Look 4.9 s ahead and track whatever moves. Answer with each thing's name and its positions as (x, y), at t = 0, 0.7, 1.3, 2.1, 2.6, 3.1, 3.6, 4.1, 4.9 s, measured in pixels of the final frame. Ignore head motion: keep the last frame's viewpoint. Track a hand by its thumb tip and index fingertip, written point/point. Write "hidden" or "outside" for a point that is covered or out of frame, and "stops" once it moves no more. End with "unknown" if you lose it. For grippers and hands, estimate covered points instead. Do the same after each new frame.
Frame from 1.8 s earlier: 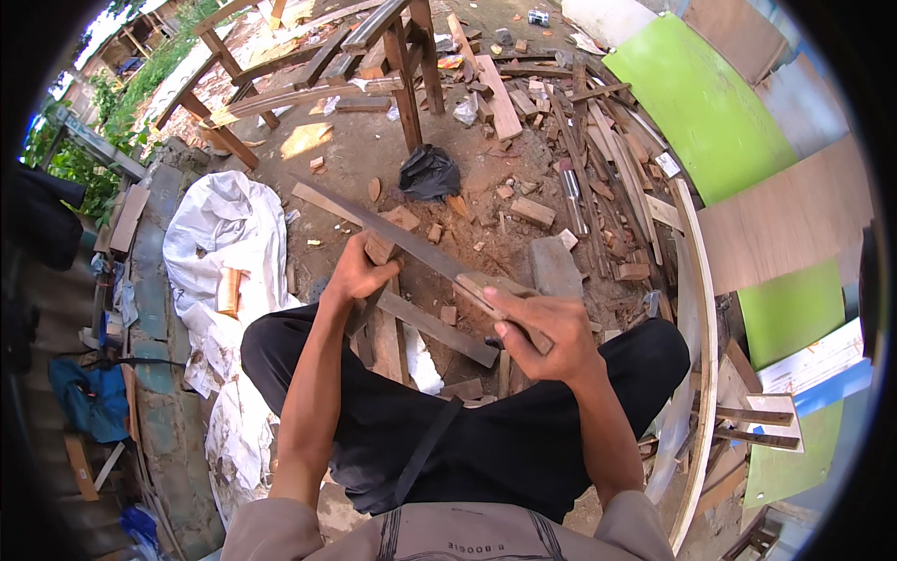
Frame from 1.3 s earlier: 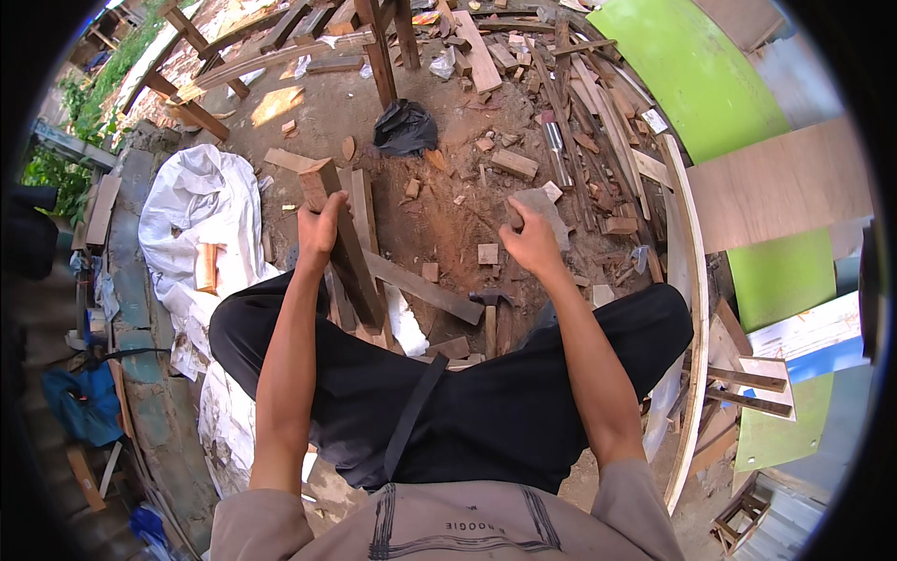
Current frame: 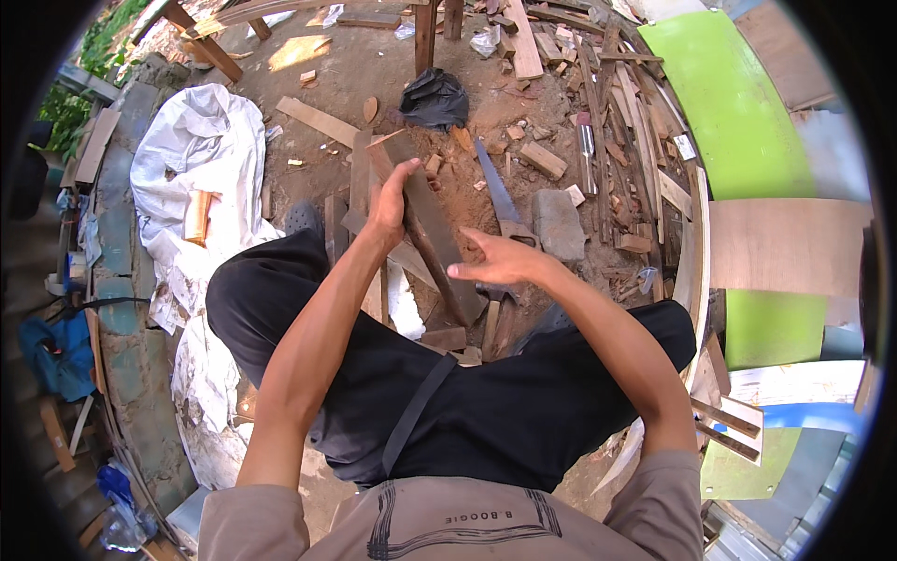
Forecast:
shorter square wooden beam: (428, 231) (464, 234) (508, 221) (513, 216) (524, 218) (540, 215) (496, 246) (485, 249) (480, 257)
longer square wooden beam: (408, 258) (408, 258) (414, 265) (454, 231) (490, 202) (506, 209) (464, 253) (452, 259) (447, 266)
left hand: (413, 163)/(425, 170) (466, 213)/(473, 197) (417, 258)/(411, 276) (478, 252)/(458, 244) (498, 234)/(490, 206) (503, 229)/(496, 194) (478, 195)/(444, 131) (464, 206)/(444, 152) (462, 213)/(439, 166)
right hand: (450, 277)/(468, 229) (461, 289)/(484, 237) (517, 271)/(539, 236) (521, 264)/(539, 222) (508, 262)/(533, 212) (504, 260)/(527, 209) (469, 295)/(489, 240) (456, 299)/(477, 234) (453, 311)/(462, 236)

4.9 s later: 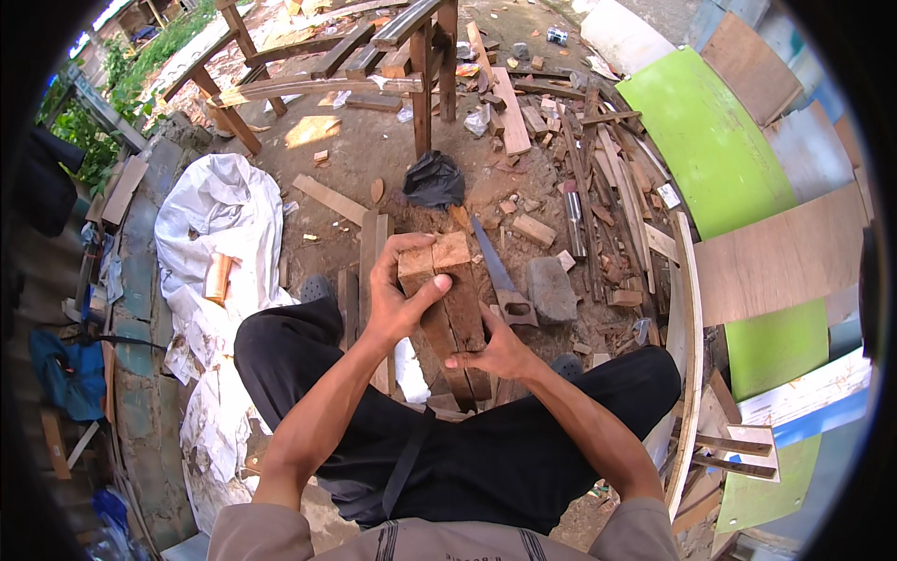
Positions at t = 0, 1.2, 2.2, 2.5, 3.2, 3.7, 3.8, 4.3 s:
shorter square wooden beam: (467, 317) (461, 308) (418, 258) (398, 255) (412, 261) (427, 277) (419, 276) (395, 262)
longer square wooden beam: (439, 325) (431, 317) (403, 283) (388, 284) (407, 290) (388, 274) (419, 252) (408, 236)
left hand: (446, 279)/(428, 242) (459, 274)/(410, 213) (349, 194)/(323, 176) (294, 189)/(310, 179) (298, 189)/(327, 180) (340, 206)/(372, 217) (331, 207)/(366, 211) (271, 217)/(312, 185)
right hand: (446, 366)/(454, 303) (438, 353)/(447, 301) (468, 290)/(463, 299) (473, 284)/(458, 306) (467, 299)/(460, 304) (466, 316)/(491, 296) (460, 320)/(491, 288) (467, 323)/(500, 248)

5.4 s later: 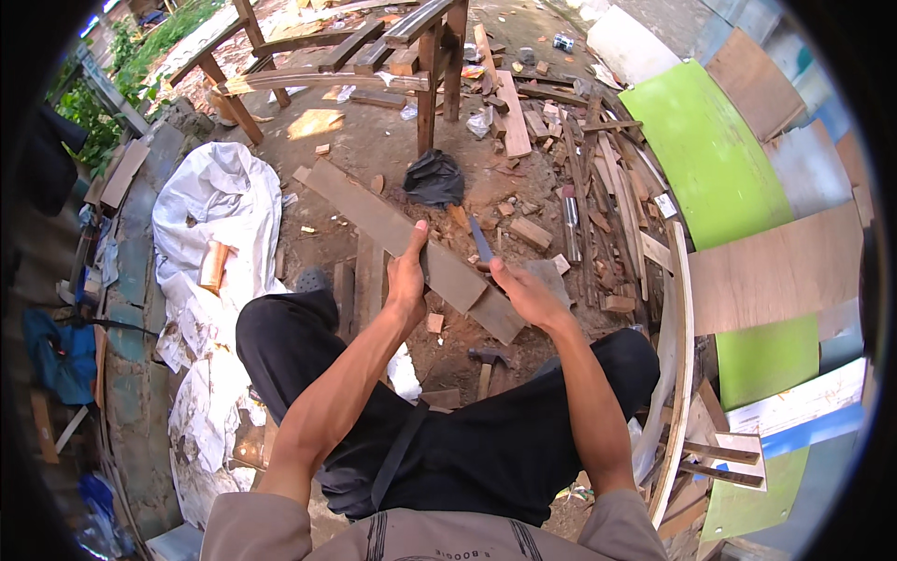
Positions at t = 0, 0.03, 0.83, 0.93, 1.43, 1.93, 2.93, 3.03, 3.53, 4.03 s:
hand saw with wooden handle: (482, 245) (482, 245) (482, 245) (482, 245) (482, 245) (482, 245) (491, 266) (489, 269) (496, 276) (496, 276)
shorter square wooden beam: (394, 234) (395, 232) (360, 247) (358, 245) (387, 262) (411, 349) (392, 366) (389, 375) (390, 374) (399, 333)
longer square wooden beam: (484, 306) (486, 304) (389, 230) (383, 223) (405, 245) (405, 330) (421, 346) (410, 355) (414, 349) (415, 301)
left hand: (420, 222)/(430, 240) (419, 221)/(428, 239) (375, 245)/(395, 232) (382, 255)/(395, 238) (414, 285)/(411, 283) (463, 387)/(460, 321) (439, 380)/(415, 340) (434, 385)/(411, 348) (438, 375)/(409, 343) (437, 331)/(399, 306)
right hand: (491, 261)/(482, 270) (490, 260)/(485, 268) (451, 333)/(484, 252) (442, 337)/(478, 252) (441, 329)/(462, 271) (472, 384)/(476, 338) (502, 320)/(499, 313) (491, 320)/(487, 314) (475, 299)/(474, 298) (503, 261)/(501, 257)

